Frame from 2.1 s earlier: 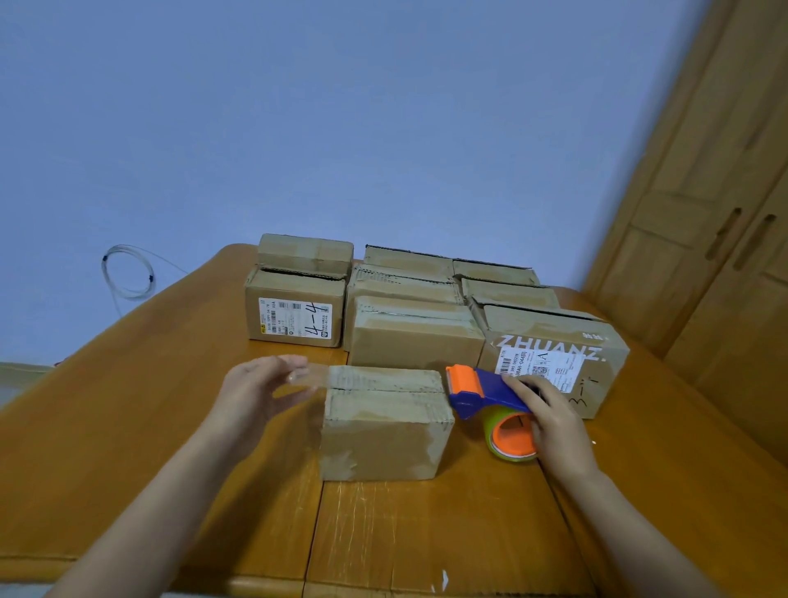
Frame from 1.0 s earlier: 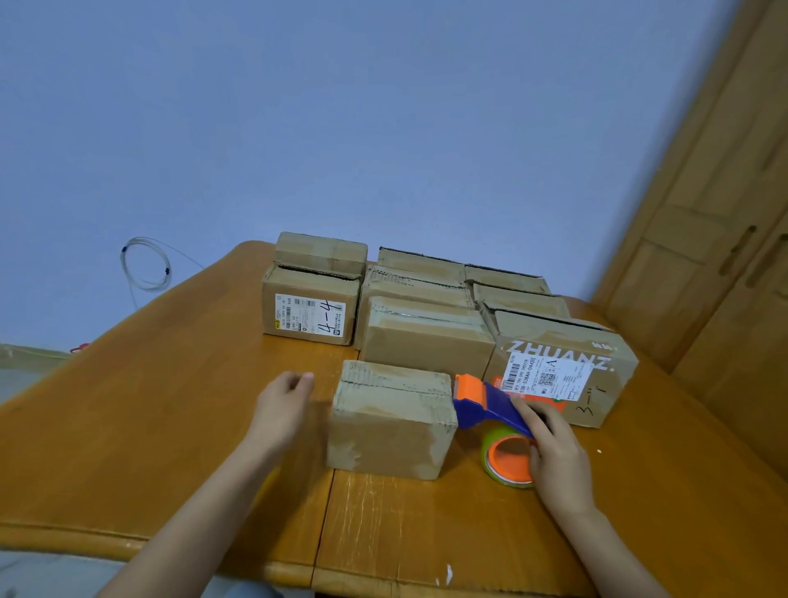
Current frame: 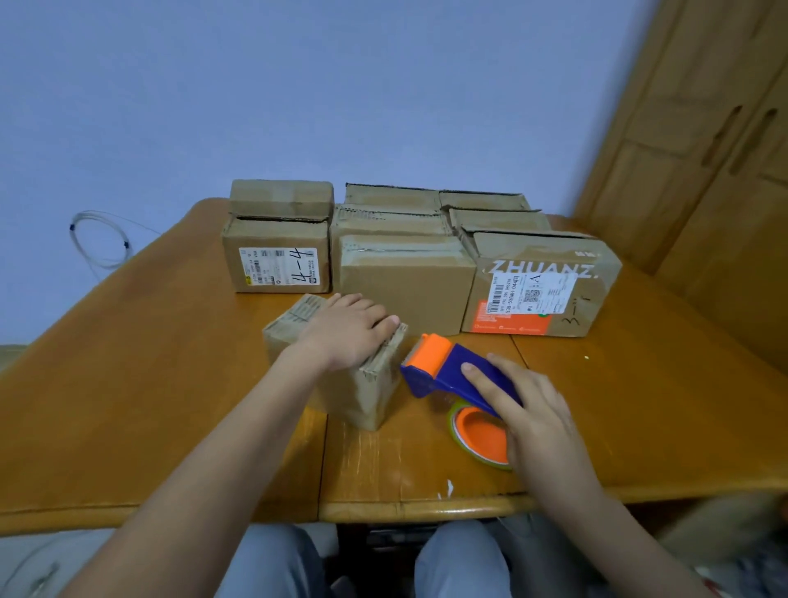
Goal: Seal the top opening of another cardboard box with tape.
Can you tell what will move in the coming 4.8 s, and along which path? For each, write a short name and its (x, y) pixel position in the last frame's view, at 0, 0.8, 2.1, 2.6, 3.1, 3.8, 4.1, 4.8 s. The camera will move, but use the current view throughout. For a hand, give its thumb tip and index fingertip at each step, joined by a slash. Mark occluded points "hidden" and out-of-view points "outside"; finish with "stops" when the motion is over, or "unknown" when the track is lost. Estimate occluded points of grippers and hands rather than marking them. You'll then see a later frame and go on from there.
small brown cardboard box: (339, 361) (335, 361) (341, 363) (338, 362) (347, 398) (385, 427) stops
blue and orange tape dispenser with tape roll: (470, 398) (457, 381) (525, 358) (510, 357) (511, 334) (476, 302) (469, 297) (505, 305)
left hand: (395, 314)/(388, 313) (403, 356)/(400, 307) (410, 363)/(393, 322) (394, 358)/(392, 323) (401, 307)/(355, 344) (369, 247)/(398, 314) (391, 268)/(391, 298) (325, 309)/(312, 335)
right hand: (489, 436)/(472, 363) (447, 353)/(413, 330) (539, 324)/(475, 310) (526, 327)/(473, 302) (535, 315)/(489, 280) (510, 296)/(461, 237) (508, 290)/(454, 240) (532, 301)/(493, 262)

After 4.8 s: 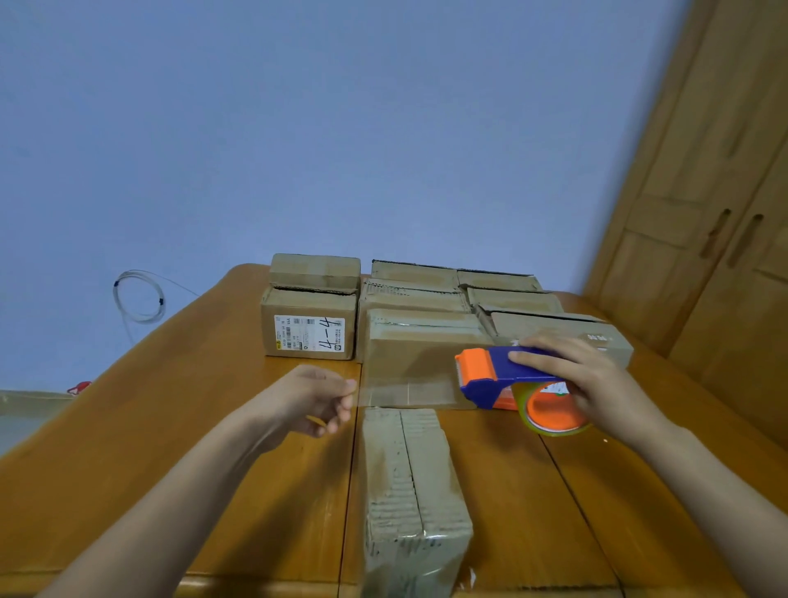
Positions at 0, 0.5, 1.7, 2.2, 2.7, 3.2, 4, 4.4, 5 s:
small brown cardboard box: (414, 508) (414, 508) (412, 503) (361, 491) (338, 473) (340, 475) (337, 483) stops
blue and orange tape dispenser with tape roll: (524, 386) (514, 399) (499, 438) (486, 462) (465, 501) (466, 513) (472, 541) (475, 571) (460, 536)
left hand: (359, 382)/(347, 406) (353, 391)/(343, 421) (352, 432)/(358, 463) (422, 429)/(380, 381) (412, 449)/(379, 378) (413, 430)/(374, 359) (414, 432)/(374, 361) (416, 434)/(381, 363) (417, 453)/(390, 364)
right hand: (549, 382)/(513, 346) (540, 400)/(501, 365) (529, 447)/(493, 397) (517, 489)/(490, 421) (476, 561)/(465, 456) (470, 594)/(470, 468) outside/(480, 507) outside/(463, 499) (493, 514)/(442, 443)

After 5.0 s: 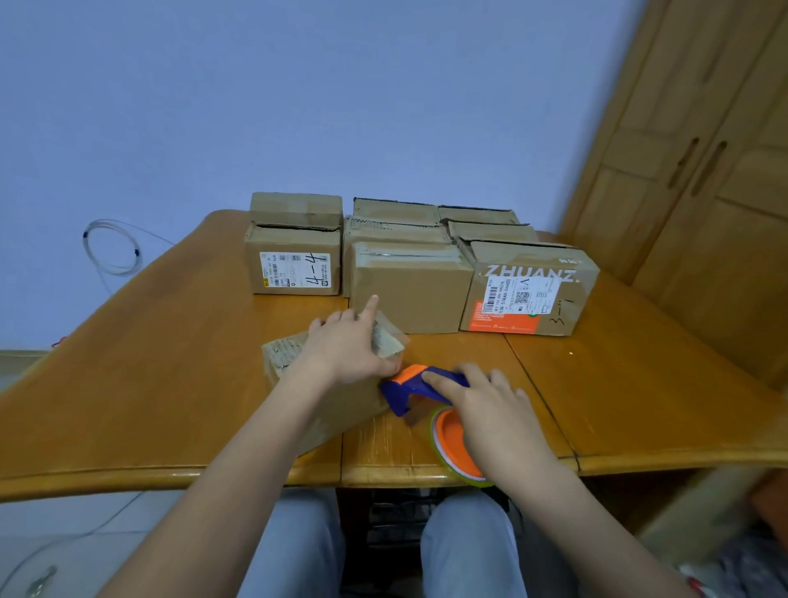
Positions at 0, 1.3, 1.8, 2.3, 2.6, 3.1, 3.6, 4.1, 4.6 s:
small brown cardboard box: (335, 382) (332, 379) (333, 381) (320, 356) (322, 350) stops
blue and orange tape dispenser with tape roll: (443, 417) (441, 360) (517, 370) (490, 367) (486, 365) (492, 363) stops
left hand: (405, 360)/(377, 286) (400, 360)/(376, 290) (396, 365)/(382, 290) (374, 383)/(397, 305) (379, 386)/(385, 282) (366, 324)/(380, 289) (365, 324)/(383, 293) (367, 321)/(383, 299) (365, 315)/(384, 296)
right hand: (471, 401)/(426, 347) (412, 321)/(397, 329) (538, 349)/(484, 330) (508, 371)/(499, 357) (485, 332)/(488, 306) (400, 360)/(385, 313) (380, 388)/(376, 327) (407, 334)/(400, 311) (381, 323)/(380, 324)

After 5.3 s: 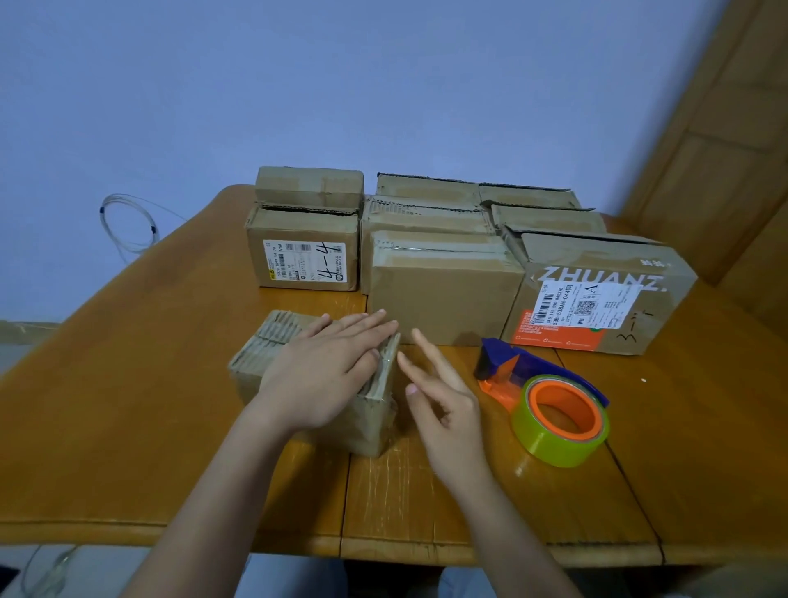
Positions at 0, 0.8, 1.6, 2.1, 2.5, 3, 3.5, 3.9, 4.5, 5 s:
small brown cardboard box: (316, 382) (315, 385) (315, 384) (319, 383) (326, 386) (341, 387) (369, 382) (379, 395) (396, 415) (396, 415)
blue and orange tape dispenser with tape roll: (545, 402) (545, 402) (545, 402) (545, 402) (545, 402) (545, 402) (545, 402) (544, 403) (535, 316) (516, 282)
left hand: (380, 345)/(403, 310) (376, 348)/(400, 312) (380, 353)/(406, 316) (384, 348)/(403, 315) (368, 356)/(396, 340) (369, 357)/(365, 314) (391, 379)/(403, 303) (402, 388)/(411, 317) (411, 275)/(424, 304) (462, 232)/(467, 271)
right hand: (411, 379)/(400, 346) (386, 392)/(384, 398) (385, 370)/(441, 283) (359, 418)/(383, 305) (372, 383)/(380, 296) (355, 401)/(349, 323) (355, 428)/(374, 356) (550, 384)/(535, 336) (566, 312)/(526, 249) (560, 280)/(513, 207)

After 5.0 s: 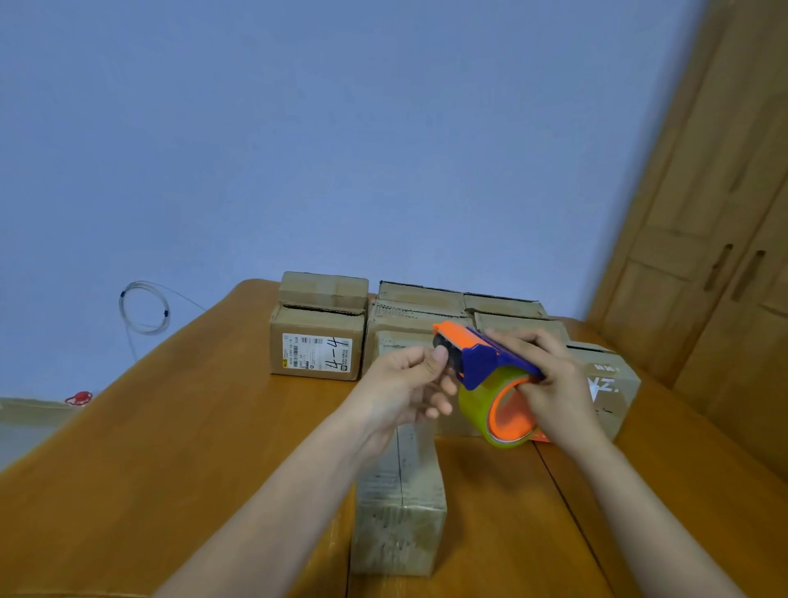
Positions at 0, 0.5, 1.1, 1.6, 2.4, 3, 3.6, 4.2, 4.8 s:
blue and orange tape dispenser with tape roll: (491, 382) (496, 363) (486, 365) (478, 387) (514, 397) (514, 404) (510, 409) (487, 441) (488, 444)
left hand: (453, 348)/(457, 373) (398, 328)/(430, 378) (423, 346)/(424, 370) (404, 371)/(403, 390) (342, 386)/(341, 403) (347, 390)/(341, 413) (343, 390)/(333, 414) (356, 415)/(351, 443) (357, 434)/(355, 458)
right hand: (525, 382)/(488, 327) (533, 354)/(497, 307) (521, 349)/(479, 314) (511, 372)/(462, 336) (530, 401)/(496, 353) (529, 416)/(498, 361) (528, 409)/(494, 364) (507, 451)/(473, 398) (511, 464)/(477, 404)

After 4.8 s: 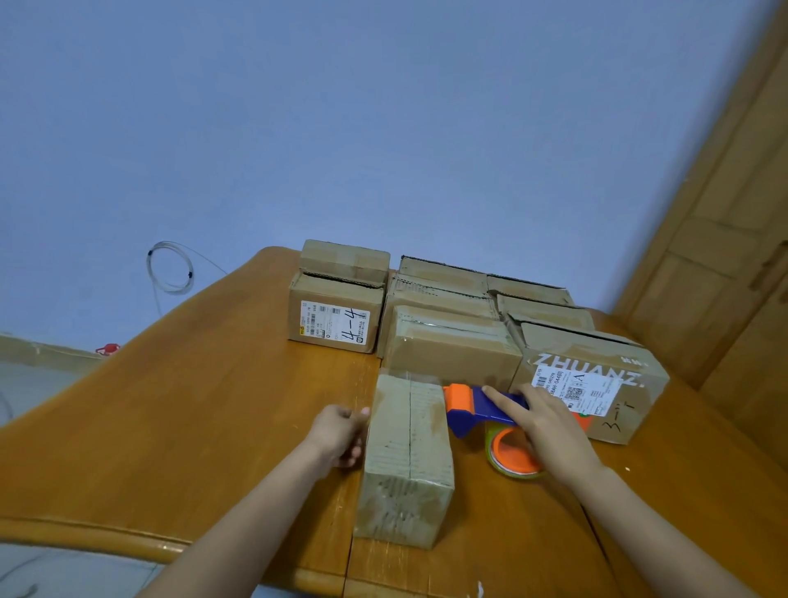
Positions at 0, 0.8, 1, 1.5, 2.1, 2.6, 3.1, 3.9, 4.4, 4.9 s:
small brown cardboard box: (406, 462) (361, 465) (360, 456) (346, 442) (343, 443) (343, 442) (342, 442) (340, 439) (338, 438) (332, 428)
blue and orange tape dispenser with tape roll: (501, 427) (477, 476) (465, 477) (460, 494) (461, 513) (465, 527) (458, 499) (448, 483) (538, 470) (523, 472)
left hand: (369, 405)/(366, 428) (432, 425)/(390, 360) (435, 420)/(397, 349) (419, 418)/(383, 339) (419, 421)/(376, 352) (418, 418)/(374, 344) (418, 431)/(395, 343) (411, 430)/(390, 342) (405, 445)/(402, 343) (378, 462)/(410, 357)
right hand: (523, 449)/(493, 386) (496, 535)/(489, 437) (463, 547)/(477, 458) (472, 507)/(460, 434) (472, 531)/(462, 447) (477, 523)/(451, 452) (466, 468)/(424, 424) (438, 440)/(409, 429) (549, 469)/(526, 435) (534, 454)/(523, 424)

